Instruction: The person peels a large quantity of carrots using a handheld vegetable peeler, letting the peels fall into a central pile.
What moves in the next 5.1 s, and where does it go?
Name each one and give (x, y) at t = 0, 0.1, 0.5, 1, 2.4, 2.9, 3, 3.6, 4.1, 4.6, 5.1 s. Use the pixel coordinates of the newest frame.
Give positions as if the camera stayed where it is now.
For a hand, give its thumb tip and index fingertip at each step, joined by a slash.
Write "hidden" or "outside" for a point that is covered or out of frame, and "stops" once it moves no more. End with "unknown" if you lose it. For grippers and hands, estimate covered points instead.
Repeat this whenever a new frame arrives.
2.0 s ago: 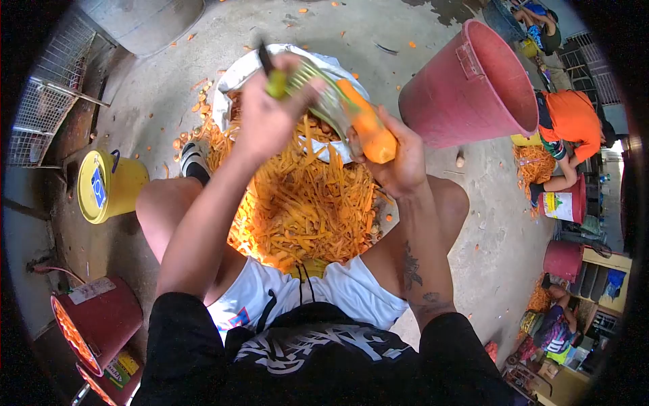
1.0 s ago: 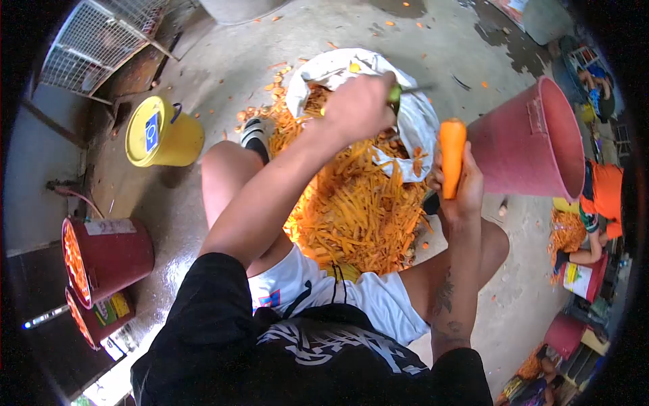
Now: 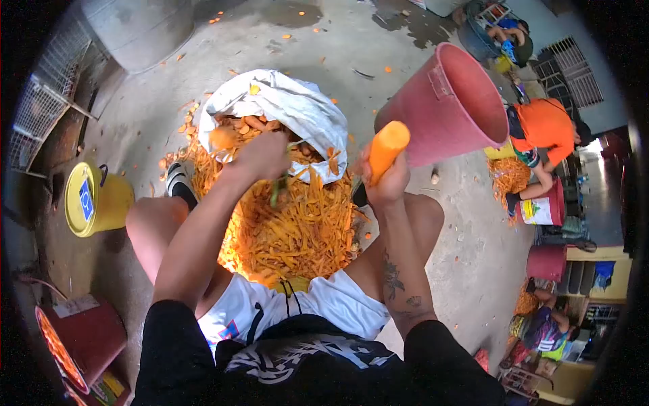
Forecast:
green vegetable peeler with grater: (278, 183) (261, 182) (218, 73) (182, 90) (178, 103) (194, 84) (194, 84) (265, 113) (299, 96) (287, 75) (325, 109)
green-handled knife: (292, 144) (280, 141) (186, 52) (181, 67) (166, 74) (195, 58) (194, 59) (279, 80) (262, 63) (242, 44) (285, 69)
slender carrot: (386, 150) (408, 138) (454, 97) hidden hidden hidden hidden hidden hidden hidden hidden
stubby carrot: hidden hidden hidden hidden (197, 128) (234, 115) (243, 112) (306, 97) (363, 119) (346, 128) (352, 124)
white sack of carrots: (279, 120) (279, 120) (279, 120) (273, 119) (289, 129) stops
left hand: (280, 155)/(275, 149) (264, 154)/(259, 148) (204, 63)/(202, 57) (172, 85)/(175, 79) (167, 93)/(166, 84) (189, 72)/(189, 67) (188, 74)/(188, 70) (258, 100)/(258, 86) (288, 83)/(286, 85) (276, 60)/(274, 64) (320, 93)/(315, 90)
right hand: (396, 137)/(368, 146) (412, 131)/(396, 132) (421, 63)/(403, 58) (289, 118)/(299, 87) (325, 94)/(320, 100) (246, 135)/(234, 132) (238, 153)/(229, 150) (309, 92)/(313, 99) (367, 104)/(358, 100) (353, 111)/(342, 102) (355, 111)/(344, 105)

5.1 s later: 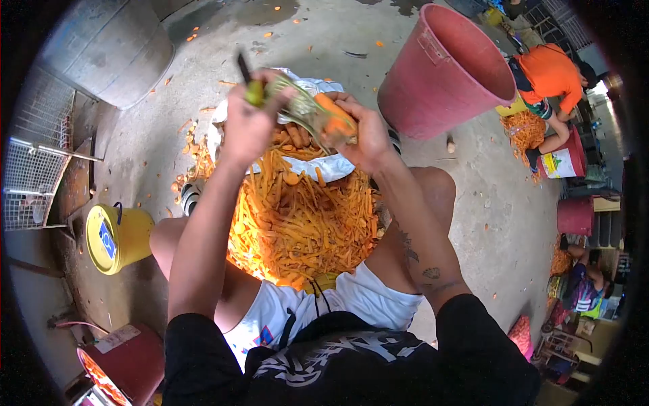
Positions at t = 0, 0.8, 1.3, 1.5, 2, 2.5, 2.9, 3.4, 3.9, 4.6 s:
green vegetable peeler with grater: (302, 107) (277, 95) (269, 92) (263, 93) (278, 99) (272, 98) (256, 91) (289, 107) (262, 93) (288, 137)
green-handled knife: (248, 77) (221, 70) (218, 77) (207, 75) (224, 80) (217, 79) (204, 79) (236, 88) (202, 82) (284, 101)
stubby carrot: (337, 116) (327, 128) (325, 122) (321, 131) (328, 122) (322, 128) (320, 128) (329, 125) (321, 130) (329, 107)
left hand: (292, 91)/(287, 89) (263, 81)/(258, 86) (257, 84)/(256, 86) (248, 84)/(248, 87) (264, 87)/(262, 92) (259, 87)/(259, 90) (242, 77)/(242, 79) (278, 90)/(275, 88) (243, 82)/(245, 82) (271, 123)/(271, 113)
right hand: (340, 99)/(326, 95) (332, 106)/(314, 101) (331, 101)/(305, 105) (328, 103)/(304, 108) (334, 102)/(307, 102) (333, 105)/(309, 106) (333, 106)/(309, 105) (331, 104)/(310, 109) (333, 103)/(311, 106) (342, 95)/(333, 90)

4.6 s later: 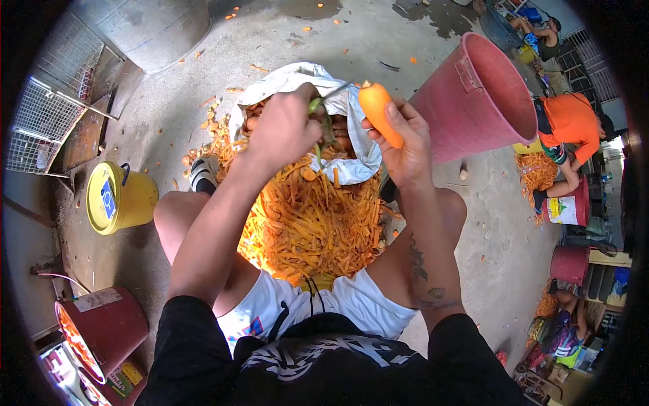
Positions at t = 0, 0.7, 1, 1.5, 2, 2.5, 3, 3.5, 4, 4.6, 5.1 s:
green vegetable peeler with grater: (324, 132) (307, 155) (266, 118) (220, 93) (231, 92) (308, 169) (323, 164) (323, 175) (296, 87) (341, 121) (281, 78)
green-handled knife: (328, 96) (316, 115) (266, 75) (220, 60) (230, 57) (339, 113) (335, 123) (322, 132) (251, 56) (298, 76) (227, 54)
stubby carrot: (380, 113) (389, 113) (507, 87) hidden hidden hidden hidden hidden hidden hidden hidden
thick tapered carrot: hidden hidden hidden hidden hidden (361, 104) (358, 115) (358, 119) (354, 130) (366, 131) (359, 133)
left hand: (311, 114)/(312, 105) (301, 131)/(293, 123) (254, 100)/(255, 90) (202, 89)/(208, 78) (214, 90)/(215, 81) (310, 131)/(307, 118) (322, 134)/(316, 129) (331, 145)/(321, 137) (288, 72)/(281, 79) (333, 101)/(324, 99) (270, 68)/(266, 70)
right hand: (390, 104)/(379, 97) (400, 105)/(392, 99) (495, 60)/(467, 52) (272, 126)/(271, 118) (275, 112)/(280, 109) (375, 95)/(354, 89) (370, 100)/(350, 96) (369, 101)/(346, 99) (366, 115)/(338, 112) (375, 112)/(346, 110) (370, 123)/(338, 119)

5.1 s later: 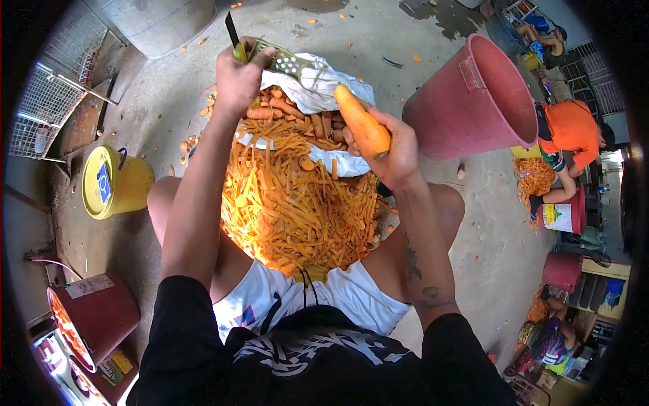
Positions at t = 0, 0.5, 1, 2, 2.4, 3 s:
green vegetable peeler with grater: (287, 64) (349, 112) (291, 67) (291, 67) (296, 67) (303, 71)
green-handled knife: (234, 38) (305, 71) (236, 42) (237, 42) (242, 46) (249, 44)
left hand: (276, 53)/(272, 56) (340, 90)/(334, 89) (282, 55)/(277, 58) (281, 57)/(276, 60) (286, 55)/(283, 56) (289, 60)/(287, 64)

